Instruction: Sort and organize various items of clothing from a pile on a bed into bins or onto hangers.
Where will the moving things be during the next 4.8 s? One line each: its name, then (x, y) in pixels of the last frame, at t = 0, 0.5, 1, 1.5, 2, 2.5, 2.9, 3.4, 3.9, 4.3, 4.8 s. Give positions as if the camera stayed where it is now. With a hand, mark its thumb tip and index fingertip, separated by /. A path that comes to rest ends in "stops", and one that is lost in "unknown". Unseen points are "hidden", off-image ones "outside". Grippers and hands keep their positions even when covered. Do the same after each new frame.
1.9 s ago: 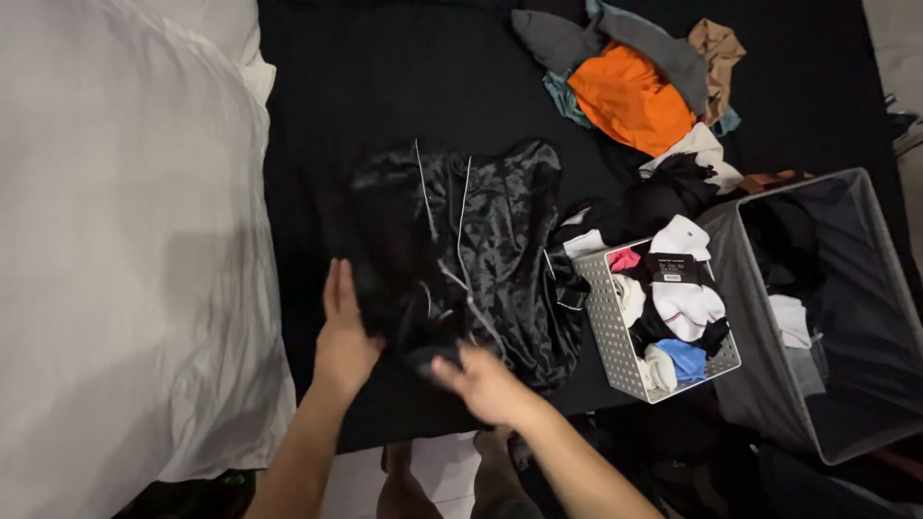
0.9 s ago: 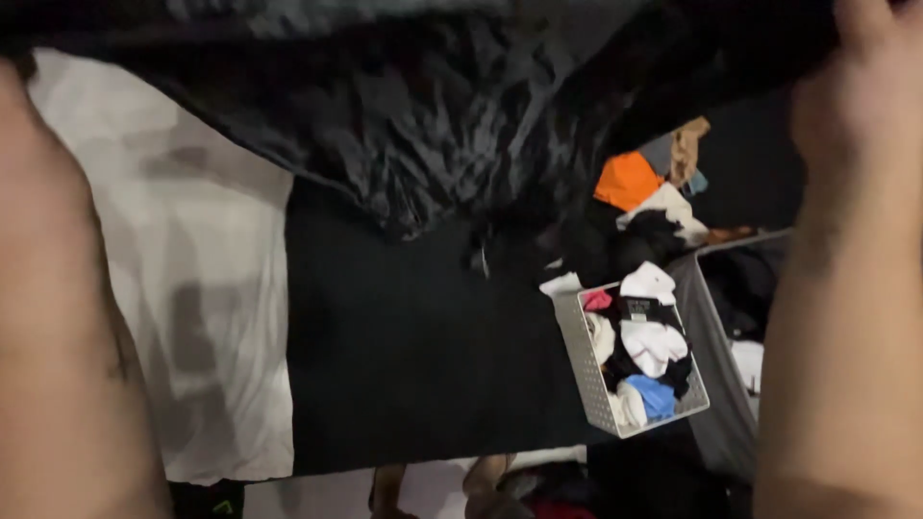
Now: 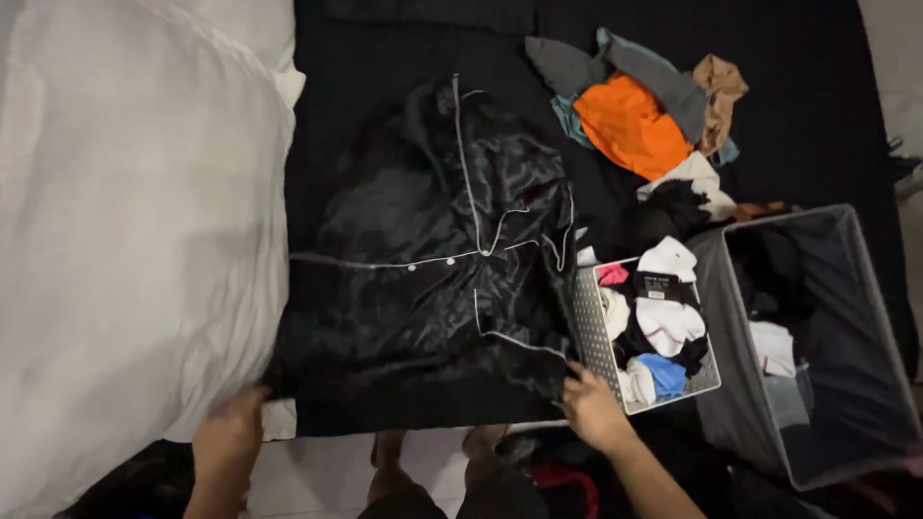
black satin pajama shirt: (440, 245) (438, 251) (454, 221) (451, 233) (446, 252) (464, 261) (470, 257) (452, 257) (442, 259) stops
left hand: (252, 404)/(262, 391) (282, 371)/(285, 355) (323, 267)/(291, 252) (343, 302)/(316, 309) (352, 305)/(308, 293) (348, 216)/(333, 207) (384, 199)/(380, 174) (302, 200)/(318, 188) (324, 189)/(318, 188) (325, 197)/(324, 185) (325, 192)/(321, 178)
right hand: (563, 405)/(567, 399) (533, 376)/(537, 372) (559, 279)/(583, 253) (563, 321)/(572, 328) (524, 297)/(542, 282) (444, 228)/(436, 214) (430, 292)/(416, 276) (435, 284)/(430, 276) (533, 223)/(535, 217) (535, 172)/(548, 173) (538, 169)/(539, 158)

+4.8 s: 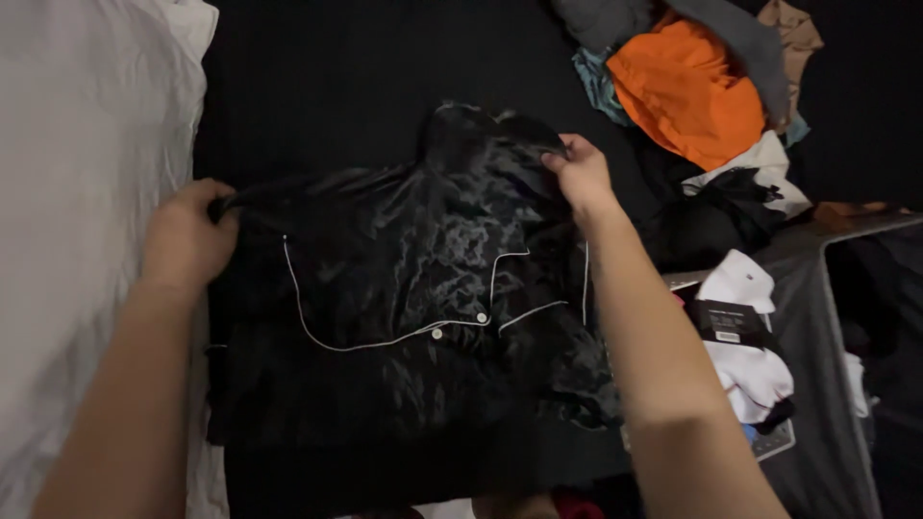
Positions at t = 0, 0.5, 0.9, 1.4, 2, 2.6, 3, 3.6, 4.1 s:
black satin pajama shirt: (411, 288) (406, 339) (415, 335) (420, 338) (472, 319) (455, 339) (515, 332) (469, 322) (310, 329)
left hand: (237, 216)/(230, 196) (246, 356)/(256, 337) (275, 326)/(214, 317) (268, 341)/(242, 347) (467, 350)/(455, 320) (367, 359)/(342, 351) (505, 374)/(491, 357) (455, 358)/(422, 344) (348, 387)/(309, 314)
right hand: (546, 160)/(548, 144) (560, 349)/(550, 337) (480, 361)/(493, 318) (477, 356)/(480, 323) (481, 327)/(468, 317) (463, 349)/(483, 324) (520, 351)/(517, 334) (471, 388)/(489, 343) (391, 390)/(398, 346)

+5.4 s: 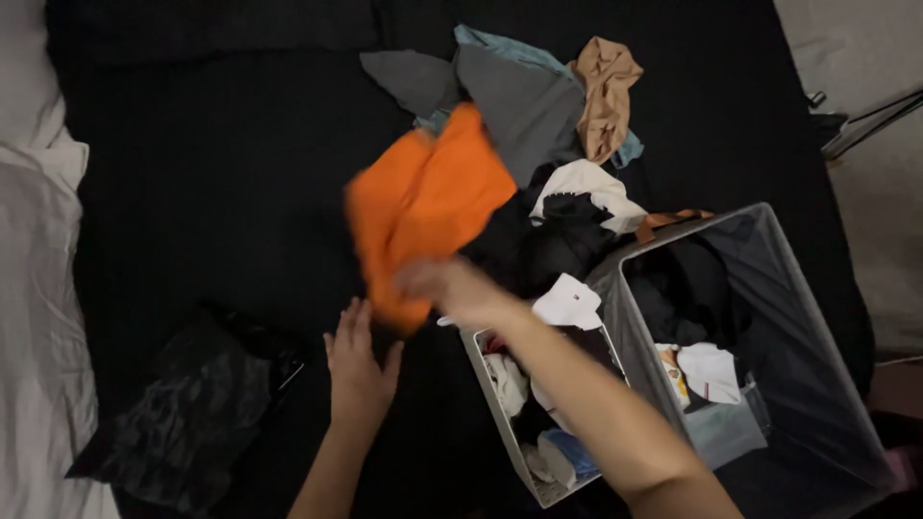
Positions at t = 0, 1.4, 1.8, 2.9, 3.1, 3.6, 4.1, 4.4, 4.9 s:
orange shorts: (423, 206) outside outside outside outside outside (264, 460) (276, 409) (317, 374)
left hand: (399, 346)/(362, 301) (166, 489)/(150, 413) outside/(74, 454) outside outside outside (147, 465)/(156, 415) (170, 514)/(161, 447) (237, 372)/(248, 331)
right hand: (421, 293)/(403, 290) outside (369, 454)/(372, 409) outside/(256, 486) (415, 501)/(420, 474) outside/(469, 454) (295, 380)/(295, 364) (361, 401)/(426, 312) (394, 305)/(387, 291)

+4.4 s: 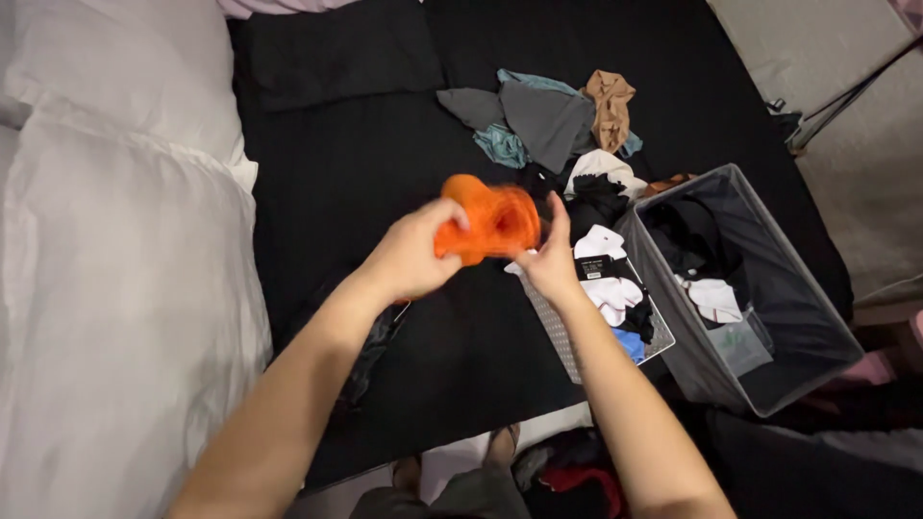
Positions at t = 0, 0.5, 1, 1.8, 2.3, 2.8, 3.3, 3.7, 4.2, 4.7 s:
orange shorts: (485, 221) (452, 277) (446, 249) (451, 258) (347, 213) (312, 249) stops
gray shirt: (537, 121) (537, 121) (537, 121) (537, 121) (537, 121) (537, 121) (533, 99) (626, 69) (540, 220) (454, 257)
left hand: (456, 251)/(456, 217) (421, 259)/(420, 242) (395, 293)/(398, 279) (419, 261)/(395, 268) (308, 231)/(295, 228) (402, 217)/(378, 199) (449, 193)/(430, 165) (525, 150)/(500, 84) (405, 208)/(407, 197) (538, 259)/(555, 217)
right hand: (504, 249)/(534, 199) (502, 222)/(494, 218) (507, 295)/(488, 276) (482, 250)/(499, 224) (447, 191)/(445, 169) (546, 178)/(552, 159) (588, 94)/(572, 97) outside (883, 43)/(828, 67) (550, 228)/(556, 189)

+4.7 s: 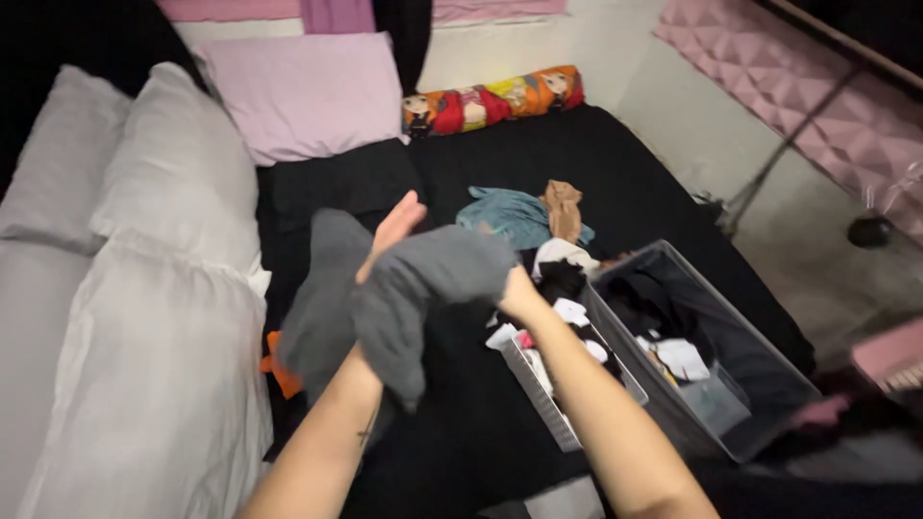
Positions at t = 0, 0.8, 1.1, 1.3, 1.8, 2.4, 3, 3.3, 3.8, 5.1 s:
gray shirt: (397, 296) (614, 391) (645, 439) (611, 463) (666, 474) outside (718, 516) (714, 514) outside outside
mint green plastic hanger: hidden (781, 334) (763, 375) (753, 389) outside outside outside outside outside hidden
left hand: (418, 250)/(424, 223) (532, 298)/(570, 246) (647, 364)/(651, 350) (672, 390)/(676, 370) (857, 471)/(861, 449) outside (907, 482)/(901, 455) (883, 477)/(843, 436) outside/(857, 476) (656, 385)/(658, 346)
right hand: (474, 268)/(474, 239) (800, 314)/(796, 330) (779, 362)/(777, 361) (788, 418)/(788, 393) outside outside outside outside outside outside

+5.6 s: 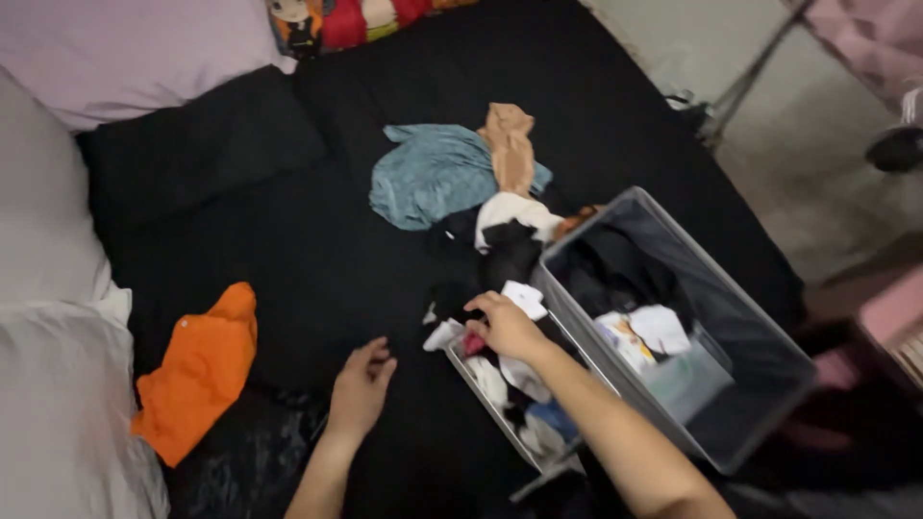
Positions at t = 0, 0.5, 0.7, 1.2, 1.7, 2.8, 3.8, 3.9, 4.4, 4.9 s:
black satin pajama shirt: (245, 461) (245, 461) (245, 461) (245, 461) (245, 461) (245, 461) (245, 461) (245, 461) (245, 461) (284, 478)
heathered teal shirt: (433, 174) (433, 174) (393, 157) (293, 257) (263, 361) outside outside outside outside outside
left hand: (395, 362)/(386, 339) (378, 363)/(372, 348) (368, 378)/(366, 364) (330, 376)/(325, 354) (378, 441)/(354, 415) outside/(160, 487) outside outside/(245, 509) (286, 515)/(277, 504) (219, 487)/(183, 493)
right hand: (471, 326)/(469, 310) (410, 243)/(414, 225) (402, 234)/(400, 229) (327, 446)/(321, 466) (324, 467)/(282, 480) (341, 438)/(320, 420) (237, 493)/(237, 472) (205, 491)/(201, 475) (318, 471)/(319, 439) (369, 415)/(370, 423)

